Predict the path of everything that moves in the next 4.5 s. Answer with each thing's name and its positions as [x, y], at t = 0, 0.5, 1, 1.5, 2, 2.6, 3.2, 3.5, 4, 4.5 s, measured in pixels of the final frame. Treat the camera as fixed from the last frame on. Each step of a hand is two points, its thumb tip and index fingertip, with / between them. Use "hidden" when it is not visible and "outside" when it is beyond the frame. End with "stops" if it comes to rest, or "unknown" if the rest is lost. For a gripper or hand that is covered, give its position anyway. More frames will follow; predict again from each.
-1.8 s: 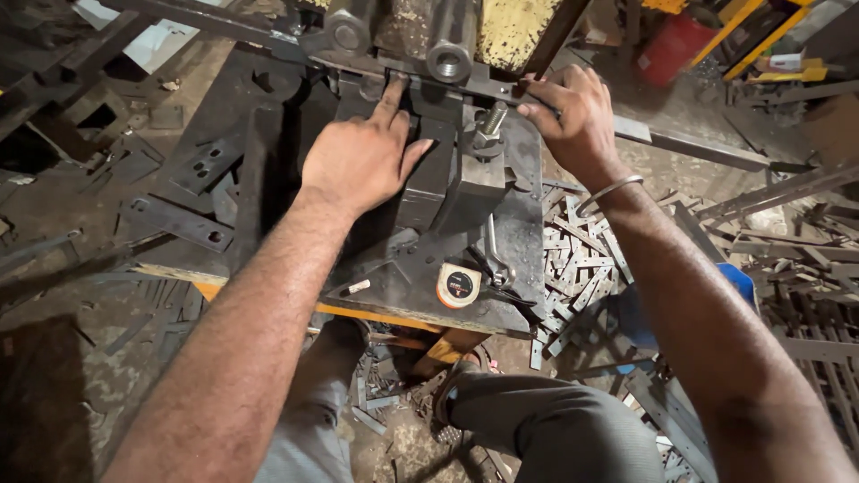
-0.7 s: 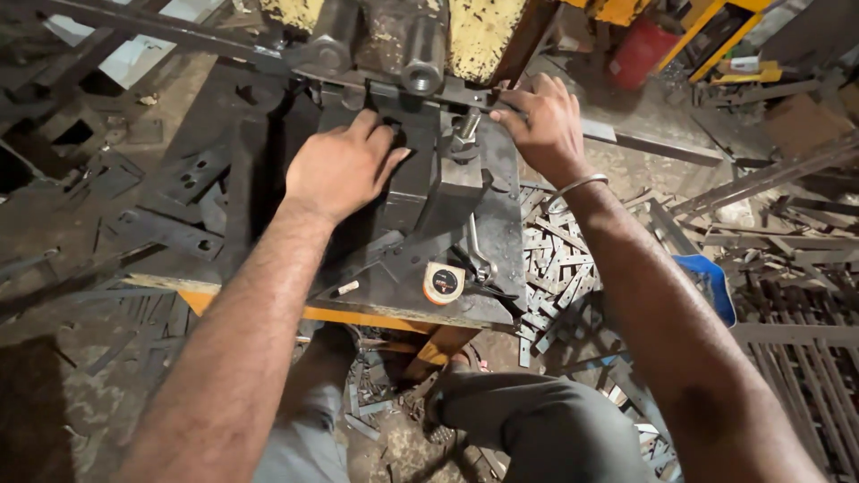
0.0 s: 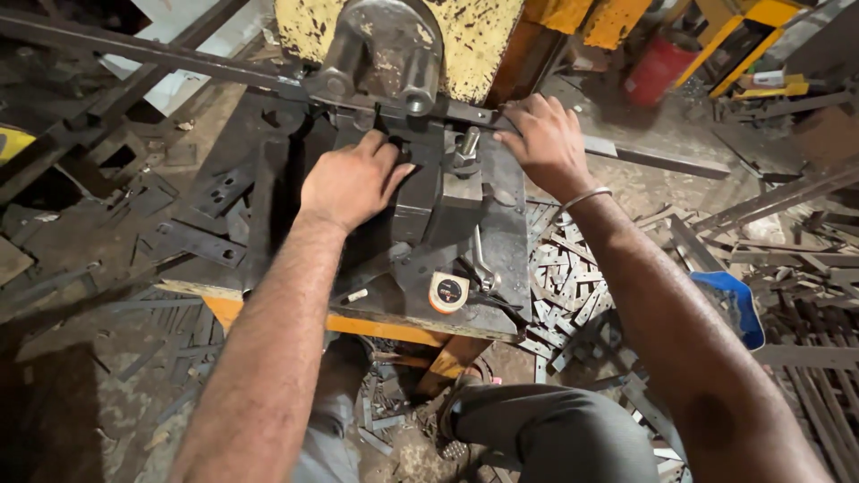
flat grey metal strip with holes: [499, 123] [570, 169] [634, 299] outside [574, 344] [512, 240] [558, 137] [539, 120] [504, 112] [502, 109]
left hand: [410, 168]/[383, 162] [409, 167]/[386, 159] [399, 167]/[380, 157] [405, 188]/[392, 186] [496, 373]/[488, 336] [461, 221]/[475, 225] [407, 158]/[400, 143] [407, 157]/[396, 143] [402, 151]/[386, 131] [401, 149]/[380, 140]
right hand: [496, 137]/[506, 111] [572, 198]/[592, 168] [652, 329]/[679, 300] [744, 398]/[757, 390] [620, 339]/[597, 356] [564, 269]/[573, 234] [575, 158]/[579, 143] [546, 138]/[555, 118] [510, 129]/[529, 102] [512, 128]/[516, 101]

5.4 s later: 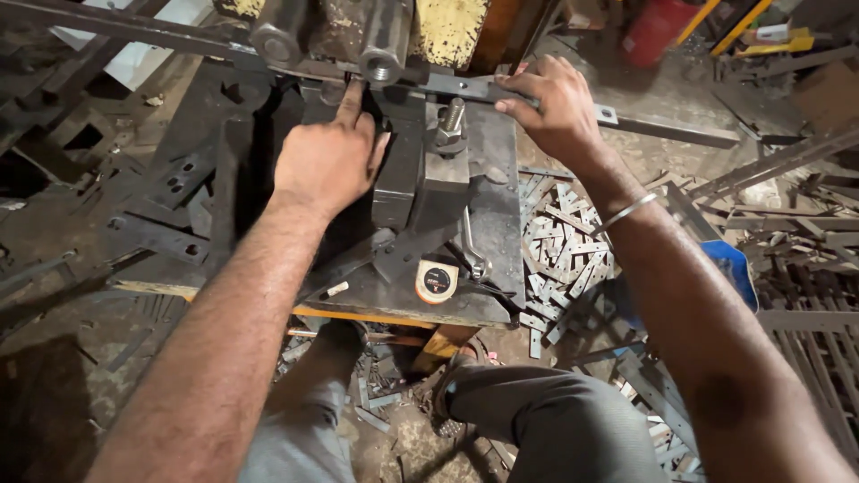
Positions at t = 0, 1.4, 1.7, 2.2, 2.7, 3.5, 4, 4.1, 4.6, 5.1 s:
flat grey metal strip with holes: [494, 93] [489, 95] [487, 93] [489, 95] [515, 104] [557, 152] [528, 116] [516, 108] [495, 91] [484, 94]
right hand: [497, 107]/[506, 82] [497, 109]/[506, 87] [495, 107]/[506, 86] [496, 109]/[505, 86] [520, 116]/[514, 92] [570, 171]/[569, 144] [533, 141]/[524, 111] [521, 132]/[518, 101] [493, 110]/[496, 76] [487, 111]/[489, 83]

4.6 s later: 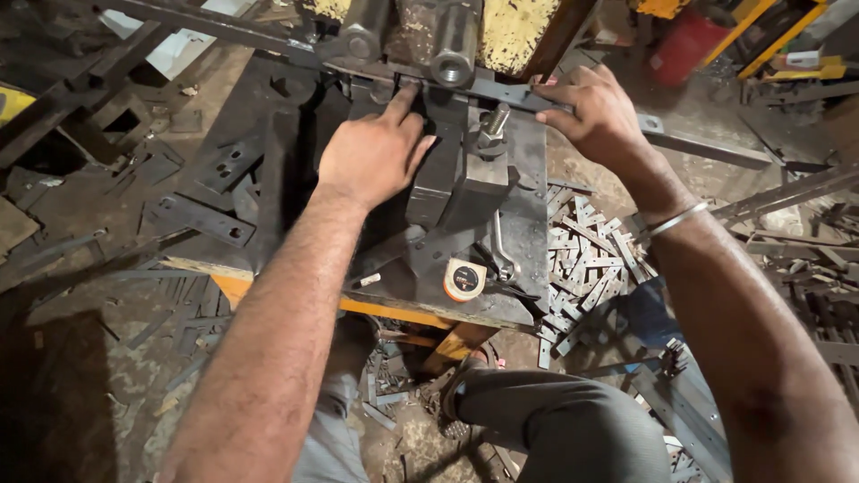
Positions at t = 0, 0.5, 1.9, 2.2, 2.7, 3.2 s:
flat grey metal strip with holes: [540, 101] [530, 103] [527, 102] [529, 102] [530, 100] [587, 134]
right hand: [536, 119]/[542, 87] [532, 120]/[536, 93] [530, 116]/[535, 97] [531, 115]/[537, 97] [529, 118]/[536, 89] [578, 155]/[598, 128]

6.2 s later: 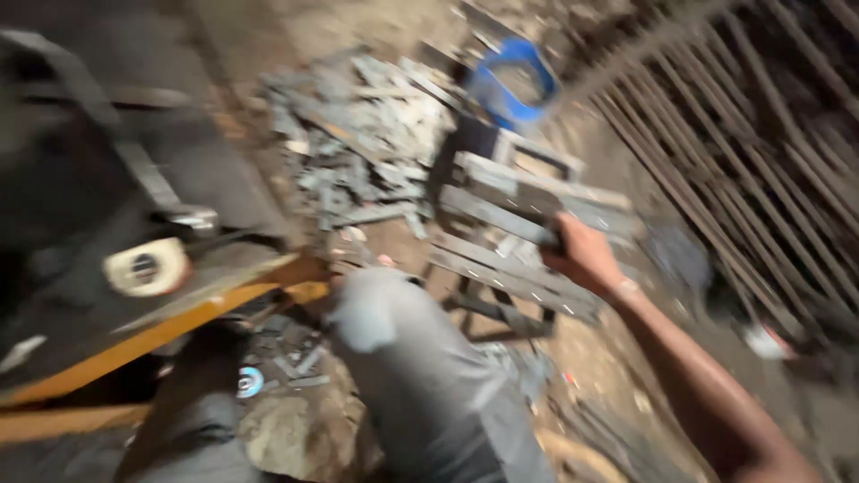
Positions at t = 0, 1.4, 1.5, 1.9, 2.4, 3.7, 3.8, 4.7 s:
flat grey metal strip with holes: [532, 233] outside outside [93, 0] outside [77, 2] [82, 6] outside
right hand: [545, 250]/[554, 225] [106, 25]/outside [102, 23]/outside [109, 23]/outside [109, 21]/outside [87, 23]/outside [85, 28]/outside [81, 16]/outside

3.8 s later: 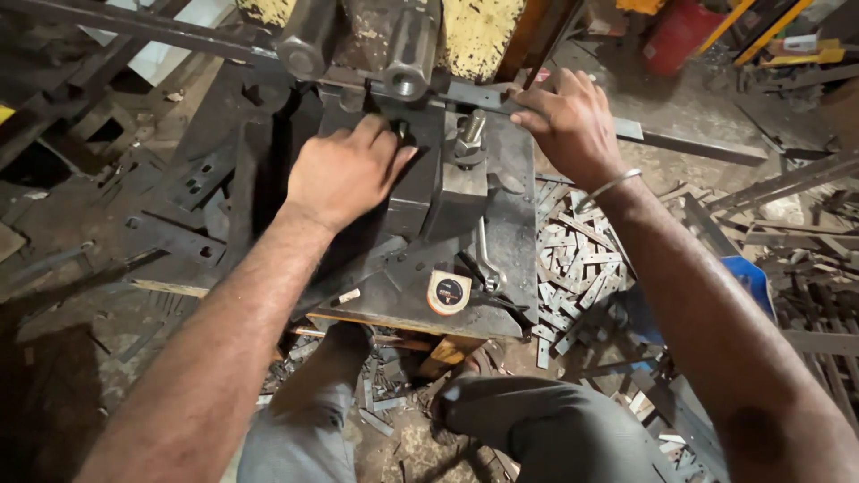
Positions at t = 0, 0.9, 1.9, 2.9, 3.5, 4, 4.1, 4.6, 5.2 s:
flat grey metal strip with holes: [518, 105] [514, 94] [615, 169] [564, 138] [552, 120] [524, 99] [517, 99] [511, 98] [509, 100]
right hand: [512, 118]/[518, 96] [512, 108]/[519, 89] [624, 196]/[636, 165] [572, 165]/[576, 140] [579, 152]/[581, 128] [521, 120]/[529, 87] [516, 120]/[524, 88] [511, 121]/[521, 82] [513, 115]/[518, 92]

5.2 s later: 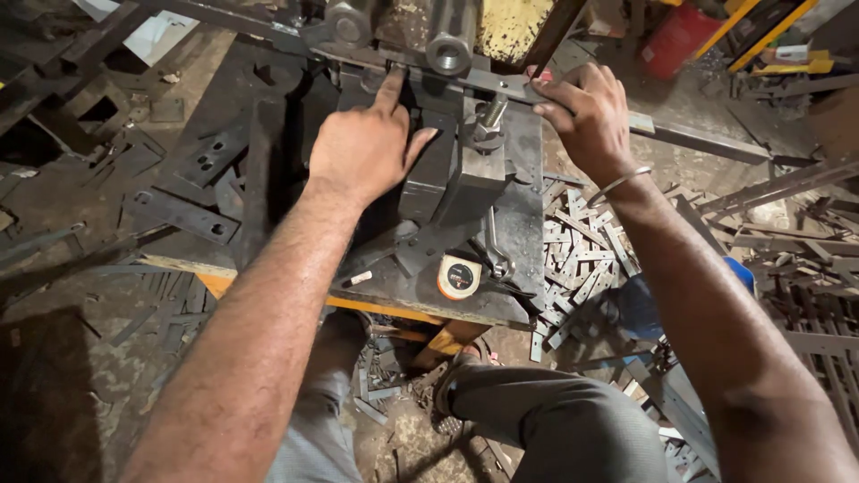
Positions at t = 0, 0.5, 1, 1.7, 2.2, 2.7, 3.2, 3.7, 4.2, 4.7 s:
flat grey metal strip with holes: [529, 94] [532, 94] [530, 92] [530, 88] [641, 214] [708, 325] [592, 329] [505, 335] [495, 365] [667, 210]
left hand: [431, 135]/[386, 129] [432, 139]/[389, 130] [428, 129]/[395, 126] [427, 131]/[392, 129] [419, 130]/[380, 124] [402, 126]/[372, 121] [480, 380]/[470, 351] [411, 393]/[413, 387] [387, 387]/[392, 377] [398, 137]/[388, 123]
right hand: [533, 109]/[539, 86] [533, 110]/[537, 89] [532, 107]/[539, 86] [531, 110]/[542, 71] [637, 237]/[645, 231] [717, 314]/[705, 314] [568, 336]/[565, 325] [497, 398]/[493, 373] [533, 412]/[517, 383] [654, 232]/[670, 205]

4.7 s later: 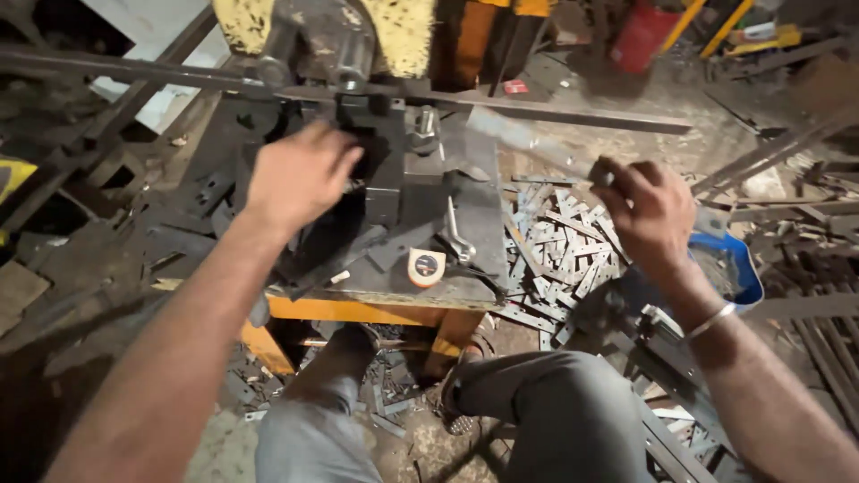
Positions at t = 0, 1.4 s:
flat grey metal strip with holes: [596, 170] [471, 101]
left hand: [358, 153]/[349, 144] [378, 151]/[347, 143]
right hand: [591, 191]/[598, 166] [465, 116]/[471, 87]

